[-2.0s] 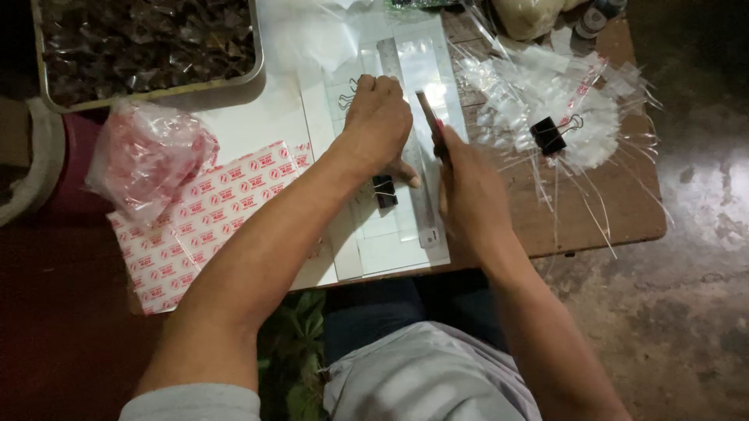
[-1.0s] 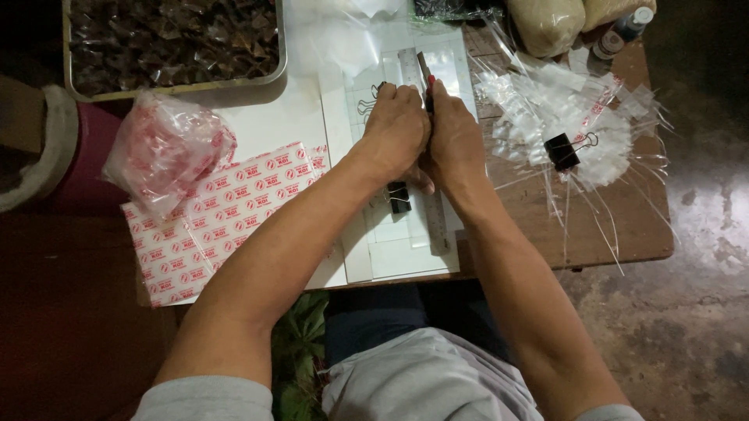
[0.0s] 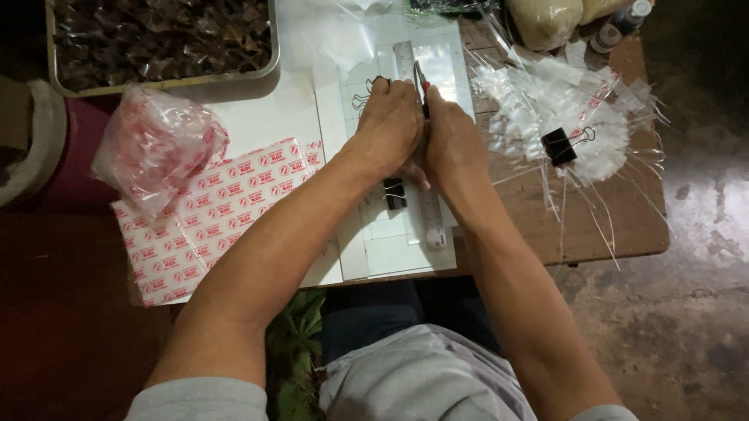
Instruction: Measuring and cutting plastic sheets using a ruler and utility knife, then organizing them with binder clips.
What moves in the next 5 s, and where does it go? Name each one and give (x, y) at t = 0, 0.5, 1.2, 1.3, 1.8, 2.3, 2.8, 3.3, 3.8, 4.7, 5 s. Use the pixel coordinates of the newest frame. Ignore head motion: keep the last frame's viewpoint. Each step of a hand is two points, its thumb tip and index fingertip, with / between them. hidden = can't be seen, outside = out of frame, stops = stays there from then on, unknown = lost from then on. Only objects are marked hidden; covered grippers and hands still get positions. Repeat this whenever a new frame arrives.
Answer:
red utility knife: (424, 94) (446, 199) (509, 229) (520, 197) (533, 138) (539, 153) stops
steel ruler: (426, 193) (426, 152) (429, 163) (429, 164) (427, 162) (427, 157) (427, 155) (431, 152) (434, 150) (429, 150) (420, 164)
clear plastic strips: (440, 64) (440, 64) (440, 64) (440, 64) (440, 64) (440, 64) (440, 64) (452, 134) (465, 133) (465, 141) (465, 141)
left hand: (425, 197)/(406, 120) (431, 199)/(394, 139) (430, 195)/(394, 134) (430, 197)/(397, 135) (430, 195)/(399, 129) (430, 197)/(396, 139) (430, 196)/(399, 132) (430, 196)/(394, 139) (427, 195)/(395, 134) (427, 192)/(401, 113) (404, 91)/(381, 62)
right hand: (424, 118)/(429, 110) (462, 248)/(453, 200) (517, 268)/(519, 222) (529, 239)/(526, 195) (532, 182)/(527, 129) (456, 212)/(452, 170) (459, 212)/(452, 177) (447, 226)/(441, 190) (457, 221)/(454, 188) (424, 240)/(440, 204) (410, 225)/(422, 197)

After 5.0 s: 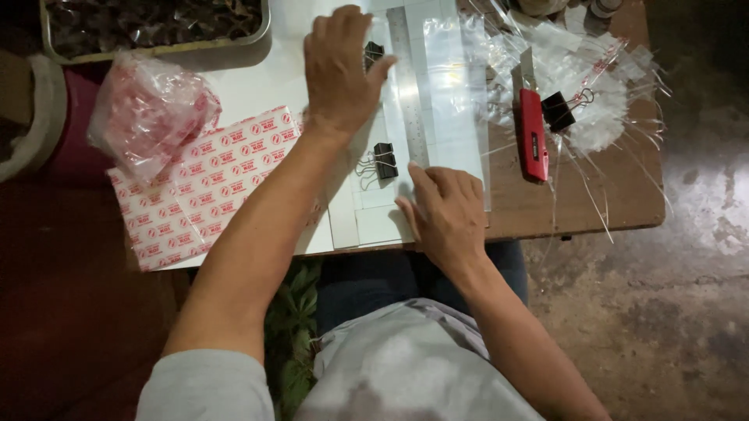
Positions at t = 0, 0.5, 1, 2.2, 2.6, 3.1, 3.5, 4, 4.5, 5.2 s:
steel ruler: (411, 115) (411, 115) (411, 115) (380, 142) (384, 142) (323, 163) (313, 154) stops
black binder clip: (385, 160) (377, 155) (325, 178) (260, 203) stops
black binder clip: (373, 56) (378, 63) (323, 71) (229, 116) (234, 112) stops
stack of clear plastic sheets: (394, 115) (391, 113) (337, 125) (269, 150) stops
left hand: (396, 60)/(371, 27) (373, 48)/(368, 60) (312, 57)/(312, 49) (218, 109)/(216, 119) (317, 178)/(308, 163) (321, 228)/(310, 213) (385, 108)/(379, 87) (452, 48)/(437, 4) (464, 28)/(440, 15) (440, 54)/(446, 41)
right hand: (400, 197)/(412, 168) (384, 166)/(376, 155) (334, 185)/(329, 185) (367, 249)/(355, 229) (381, 243)/(376, 229) (356, 265)/(347, 254) (379, 249)/(391, 209) (409, 228)/(436, 183) (414, 230)/(436, 183) (418, 229)/(432, 188)

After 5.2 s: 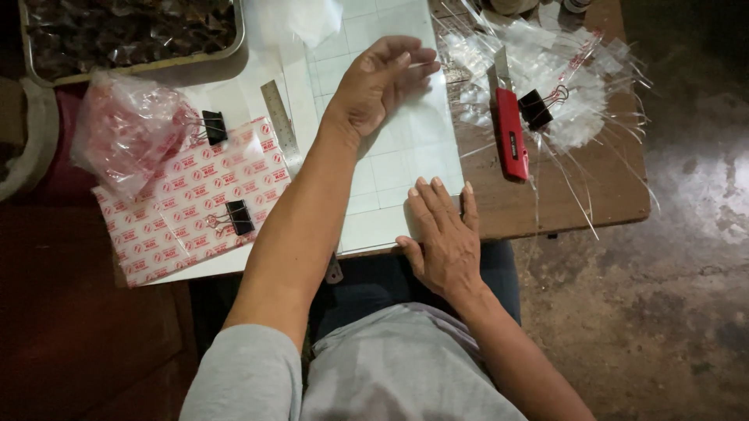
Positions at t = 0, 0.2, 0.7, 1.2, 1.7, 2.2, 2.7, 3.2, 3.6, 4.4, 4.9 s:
clear plastic strips: (427, 108) (423, 107) (405, 118) (392, 127) (386, 156) (383, 161) (383, 166) (372, 168) (364, 174) (338, 159) (341, 160)
left hand: (411, 59)/(416, 46) (406, 63)/(418, 34) (378, 56)/(391, 59) (380, 63)/(377, 64) (353, 68)/(356, 56) (355, 75)/(357, 67) (364, 90)/(367, 85) (367, 115)/(381, 90) (357, 114)/(378, 106) (284, 104)/(298, 90) (292, 107)/(296, 94)
right hand: (398, 235)/(411, 193) (401, 235)/(410, 194) (433, 136)/(444, 100) (392, 104)/(395, 106) (389, 130)/(382, 137) (389, 132)/(381, 142) (387, 128)/(380, 144) (377, 136)/(378, 155) (369, 142)/(370, 162) (404, 204)/(417, 148) (487, 125)/(497, 110)

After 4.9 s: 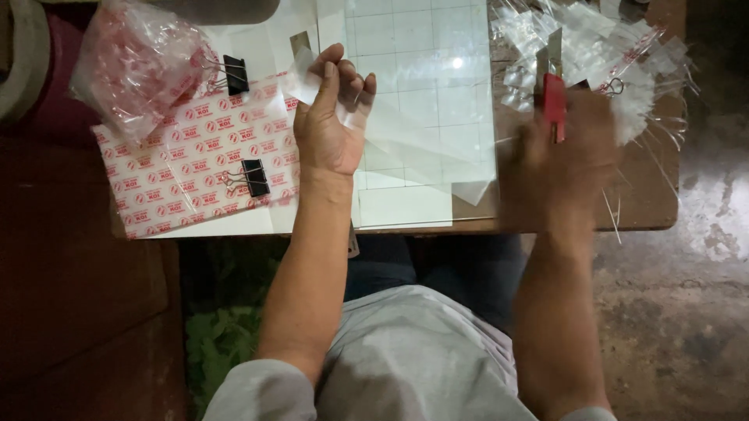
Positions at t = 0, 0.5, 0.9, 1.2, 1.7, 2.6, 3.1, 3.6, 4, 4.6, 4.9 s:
black binder clip: (580, 88) (582, 91) (632, 53) (577, 66) (474, 51) (475, 103) (471, 105) (493, 82) (474, 68) (457, 85) (433, 105)
clear plastic strips: (384, 131) (382, 131) (379, 134) (401, 148) (434, 167) (431, 172) (434, 170) (440, 174) (443, 174) (447, 175) (448, 178)
left hand: (334, 65)/(339, 52) (333, 62)/(339, 49) (343, 66)/(349, 50) (380, 79)/(388, 64) (436, 105)/(447, 94) (433, 111)/(442, 103) (438, 115)/(450, 106) (449, 118)/(460, 112) (454, 122)/(465, 115) (460, 124)/(473, 120) (467, 129)/(479, 128)
right hand: (539, 113)/(554, 99) (598, 80)/(604, 85) (663, 50)/(656, 67) (598, 49)/(600, 72) (495, 38)/(489, 49) (488, 101)/(488, 94) (482, 104)/(488, 102) (515, 45)/(513, 59) (488, 43)/(519, 31) (464, 57)/(509, 54) (438, 80)/(473, 71)

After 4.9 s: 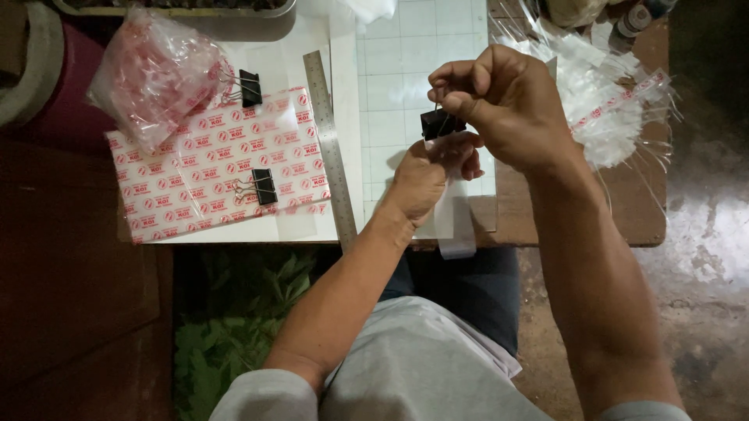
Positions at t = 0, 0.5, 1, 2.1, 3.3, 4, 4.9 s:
steel ruler: (331, 152) (331, 152) (331, 152) (331, 152) (341, 153) (495, 139) (451, 145)
black binder clip: (441, 123) (441, 124) (467, 95) (299, 113) (288, 123) (283, 128) (284, 134)
clear plastic strips: (452, 192) (451, 192) (451, 186) (399, 109) (398, 114) (386, 123) (385, 131)
left hand: (471, 146)/(482, 145) (469, 149)/(477, 150) (402, 121)/(430, 104) (294, 129)/(294, 94) (285, 133)/(284, 108) (276, 139)/(276, 112) (290, 159)/(278, 112)
right hand: (447, 100)/(480, 93) (446, 106)/(475, 95) (434, 112)/(489, 88) (464, 111)/(449, 73) (360, 254)/(351, 232) (518, 253)/(512, 230) (464, 248)/(456, 236)

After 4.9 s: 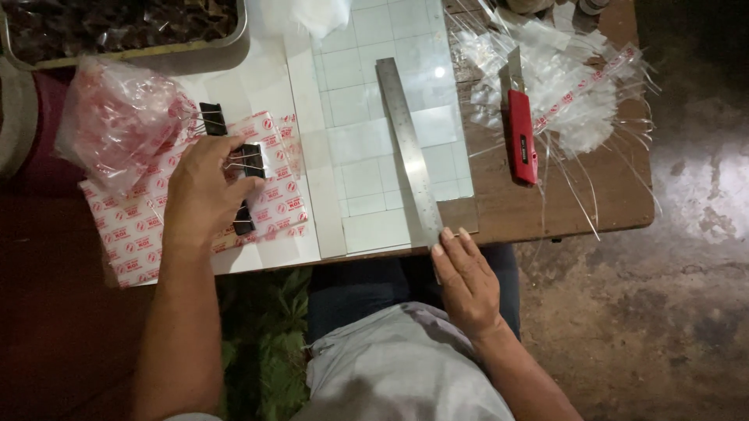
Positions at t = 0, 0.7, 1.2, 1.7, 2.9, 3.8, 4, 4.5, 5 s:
clear plastic strips: (357, 141) (354, 140) (353, 139) (352, 139) (352, 140) (332, 143) stops
left hand: (262, 185)/(243, 140) (256, 184)/(238, 138) (257, 182)/(240, 137) (256, 182)/(239, 136) (264, 182)/(217, 125) (378, 139)/(390, 117) (381, 139)/(392, 121) stops
right hand: (443, 257)/(433, 246) (437, 265)/(426, 245) (435, 261)/(425, 242) (439, 259)/(425, 239) (454, 247)/(445, 230) (425, 253)/(413, 228) (419, 253)/(411, 229) (413, 257)/(407, 228) (412, 257)/(416, 228)

